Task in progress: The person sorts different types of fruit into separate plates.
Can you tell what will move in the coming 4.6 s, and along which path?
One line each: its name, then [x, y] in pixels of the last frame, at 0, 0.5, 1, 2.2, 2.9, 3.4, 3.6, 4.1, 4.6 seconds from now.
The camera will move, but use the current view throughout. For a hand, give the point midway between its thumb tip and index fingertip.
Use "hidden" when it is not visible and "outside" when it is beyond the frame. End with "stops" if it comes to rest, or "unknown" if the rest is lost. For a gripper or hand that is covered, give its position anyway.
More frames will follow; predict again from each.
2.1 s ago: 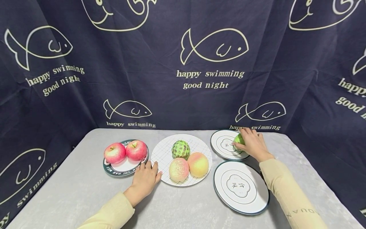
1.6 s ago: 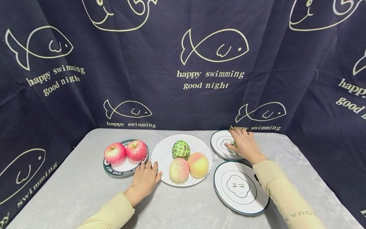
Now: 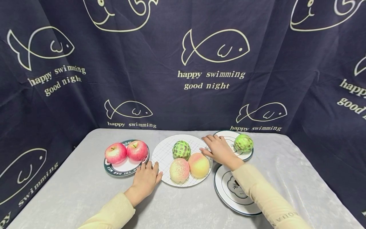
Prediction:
right hand: [205, 144] [197, 145] [190, 146] [180, 149] [180, 150] [180, 150] [181, 150] [181, 149] [182, 147]

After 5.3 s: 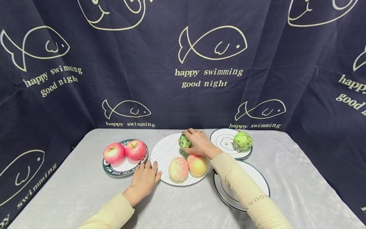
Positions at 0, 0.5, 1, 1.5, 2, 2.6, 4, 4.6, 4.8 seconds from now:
green custard apple: [186, 142] [193, 140] [201, 139] [210, 138] [217, 139] [219, 140] stops
right hand: [186, 141] [193, 139] [202, 138] [211, 136] [219, 136] stops

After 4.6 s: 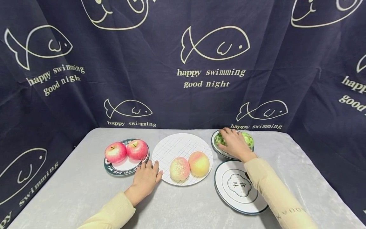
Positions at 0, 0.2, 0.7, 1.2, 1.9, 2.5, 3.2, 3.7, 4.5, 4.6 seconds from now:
right hand: [222, 137] [222, 138] [218, 140] [213, 144] [202, 153] [198, 160] [199, 165] stops

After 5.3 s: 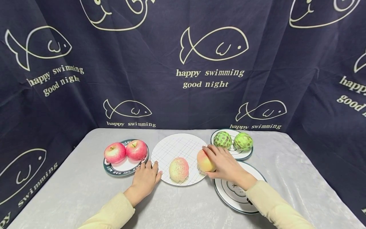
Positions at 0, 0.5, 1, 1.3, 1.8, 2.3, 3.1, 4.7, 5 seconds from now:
smooth yellow-orange peach: [206, 160] [214, 159] [223, 162] [228, 163] [236, 166] [240, 168] [241, 169] hidden [244, 168]
right hand: [207, 161] [215, 160] [225, 162] [230, 164] [238, 167] [242, 169] [244, 170] [223, 164] [218, 164]

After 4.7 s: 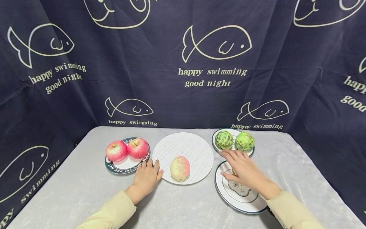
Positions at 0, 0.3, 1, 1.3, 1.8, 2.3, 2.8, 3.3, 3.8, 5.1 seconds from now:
right hand: [224, 163] [219, 163] [205, 166] [199, 167] [191, 168] [183, 167] [180, 169] [180, 171] [180, 171] [188, 169]

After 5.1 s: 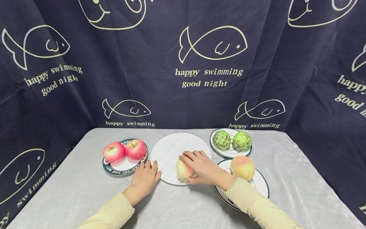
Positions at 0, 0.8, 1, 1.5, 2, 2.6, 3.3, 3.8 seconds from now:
speckled pale yellow and pink peach: [185, 168] [203, 167] [207, 167] [216, 168] [222, 172] [225, 177] [226, 181] [226, 181]
right hand: [186, 169] [204, 168] [208, 168] [217, 169] [222, 173] [226, 178] [228, 182] [227, 182]

